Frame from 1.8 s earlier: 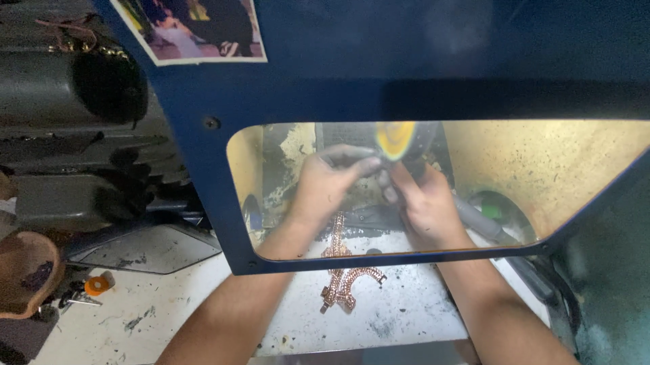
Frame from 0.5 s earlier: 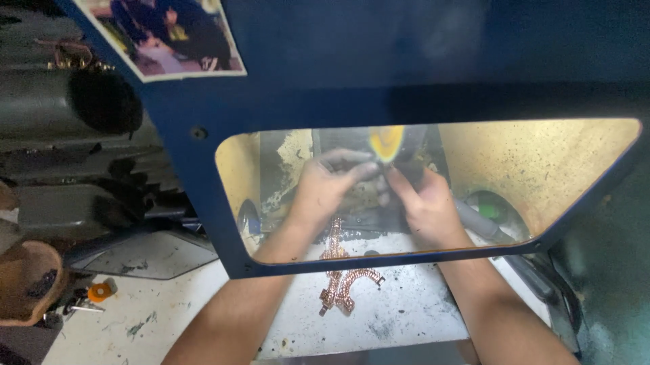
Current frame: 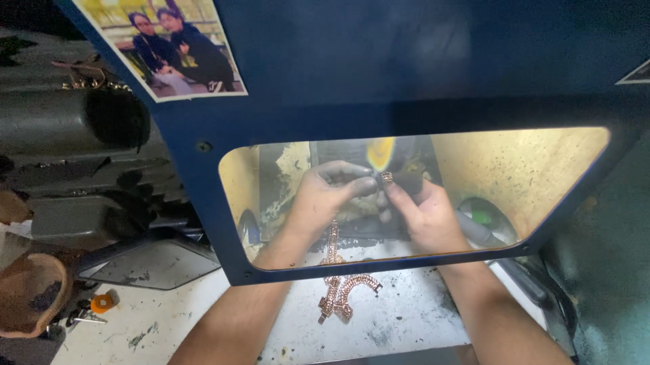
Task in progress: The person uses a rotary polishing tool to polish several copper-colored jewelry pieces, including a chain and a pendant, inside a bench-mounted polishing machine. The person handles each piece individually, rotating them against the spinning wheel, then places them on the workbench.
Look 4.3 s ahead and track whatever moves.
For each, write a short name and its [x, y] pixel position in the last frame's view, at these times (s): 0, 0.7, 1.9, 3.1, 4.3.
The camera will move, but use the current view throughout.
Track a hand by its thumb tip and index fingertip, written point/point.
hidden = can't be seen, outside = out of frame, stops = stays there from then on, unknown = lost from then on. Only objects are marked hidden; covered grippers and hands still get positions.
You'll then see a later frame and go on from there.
right hand: [387, 186]/[379, 198] [383, 182]/[370, 186] [383, 183]/[376, 190] [380, 197]/[377, 199] [389, 194]/[383, 197]

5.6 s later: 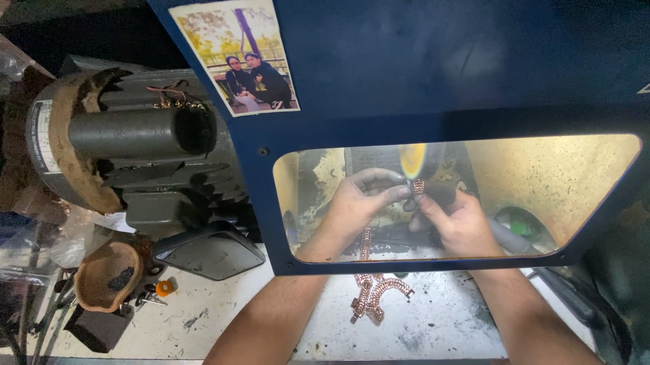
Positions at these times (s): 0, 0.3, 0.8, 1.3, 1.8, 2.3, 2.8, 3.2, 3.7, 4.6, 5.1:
copper chain bracelet: [418, 188] [416, 184] [423, 186] [414, 188] [404, 187] [414, 188] [420, 182] stops
right hand: [412, 195]/[410, 210] [411, 188]/[408, 205] [417, 196]/[412, 201] [412, 199]/[407, 203] [393, 204]/[402, 204] [417, 204]/[413, 200] [414, 188]/[410, 200] [417, 188]/[413, 194] [411, 189]/[406, 196] stops

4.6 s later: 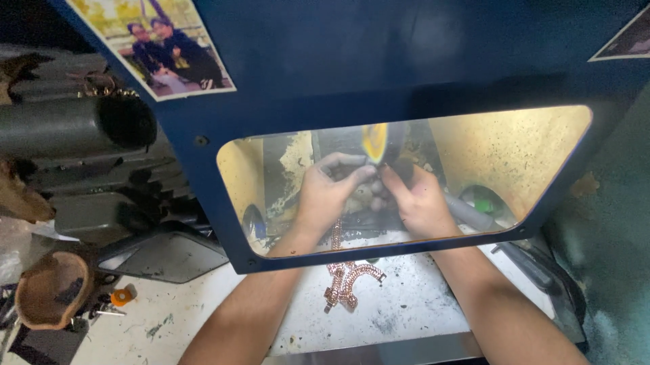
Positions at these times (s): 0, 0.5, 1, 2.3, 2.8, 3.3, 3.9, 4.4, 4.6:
copper chain bracelet: [379, 166] [379, 168] [371, 169] [379, 195] [430, 221] [416, 289] [407, 294] [412, 302] [412, 302]
green polishing compound lump: [373, 261] [373, 261] [373, 261] [373, 261] [373, 261] [373, 261] [373, 261] [373, 247] [395, 246]
left hand: [378, 169]/[367, 158] [379, 169]/[366, 158] [374, 169]/[363, 161] [365, 174]/[357, 163] [385, 199]/[368, 158] [367, 314]/[360, 300] [347, 306]/[348, 288] [343, 290]/[342, 280] [336, 286]/[333, 279]
right hand: [376, 167]/[367, 179] [372, 169]/[365, 182] [372, 169]/[365, 181] [385, 216]/[378, 217] [451, 250]/[474, 268] [457, 283]/[442, 253] [457, 271]/[453, 249] [388, 263]/[399, 257] [393, 255]/[396, 241]

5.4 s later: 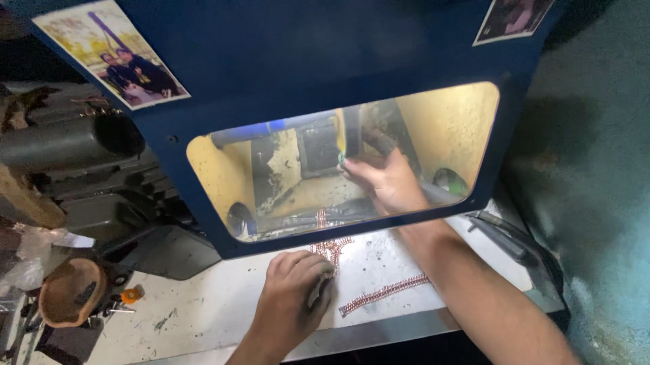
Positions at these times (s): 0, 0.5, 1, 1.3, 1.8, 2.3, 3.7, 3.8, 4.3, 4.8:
copper chain bracelet: [334, 249] [327, 245] [356, 174] [373, 177] [358, 194] [351, 190] [347, 179] [355, 188] [355, 177] [357, 179]
green polishing compound lump: [342, 162] [372, 252] [386, 261] stops
left hand: [329, 284]/[331, 271] [321, 247]/[319, 226] [350, 176]/[345, 160] [352, 195]/[349, 178] [325, 178]/[336, 172] [339, 184]/[332, 171] [339, 168]/[339, 164] [344, 169]/[341, 156] [343, 157]/[335, 145] [342, 159]/[334, 150]
right hand: [343, 161]/[353, 132] [372, 259]/[370, 244] [355, 179]/[367, 149] [372, 165]/[388, 138] [386, 206]/[408, 204] [344, 193]/[356, 167] [331, 182]/[335, 188] [339, 170]/[342, 182] [344, 156]/[337, 170] [345, 153]/[342, 165]

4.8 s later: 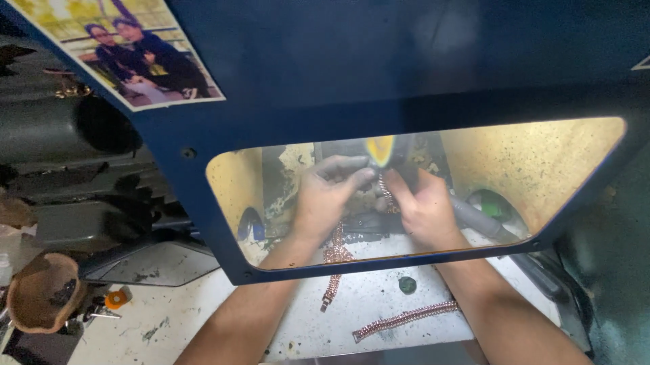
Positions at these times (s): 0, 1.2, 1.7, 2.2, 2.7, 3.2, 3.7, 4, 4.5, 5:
copper chain bracelet: [386, 190] [385, 186] [391, 190] [394, 192] [387, 197] [384, 195] [382, 194] [377, 193] [375, 198] [371, 200]
left hand: [378, 170]/[367, 157] [381, 169]/[370, 154] [386, 173]/[376, 160] [382, 183]/[374, 167] [379, 196]/[370, 174] [378, 209]/[374, 180] [380, 208]/[375, 178] [377, 206]/[375, 179] [369, 195]/[372, 184] [363, 195]/[369, 194]
right hand: [383, 165]/[374, 175] [381, 168]/[371, 179] [385, 171]/[379, 192] [385, 179]/[384, 205] [377, 192]/[371, 203] [378, 196]/[371, 203] [379, 199]/[369, 200] [376, 196]/[368, 196] [371, 196]/[369, 194] [374, 203]/[369, 193]

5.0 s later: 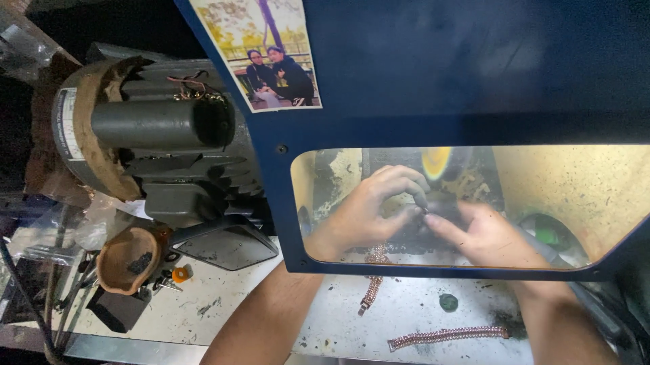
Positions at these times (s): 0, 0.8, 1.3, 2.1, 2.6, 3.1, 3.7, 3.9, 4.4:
copper chain bracelet: [425, 215] [461, 218] [465, 219] [466, 219] [444, 219] [438, 207] [434, 207] stops
green polishing compound lump: [448, 302] [448, 302] [438, 257] [422, 185] [425, 268] stops
small thin metal strip: hidden hidden [418, 213] [389, 182] [392, 202] hidden hidden hidden hidden
left hand: [419, 208]/[424, 208] [426, 260]/[441, 254] [450, 227]/[442, 211] [426, 194]/[390, 191] [428, 215]/[425, 204] [435, 194]/[428, 184] [429, 188]/[423, 179] stops
right hand: [426, 219]/[420, 208] [445, 201]/[445, 195] [457, 194]/[456, 192] [457, 193]/[454, 197] [437, 206]/[429, 203] [434, 200]/[427, 209] [429, 195]/[429, 204] [431, 190]/[425, 202] [424, 196]/[421, 206]

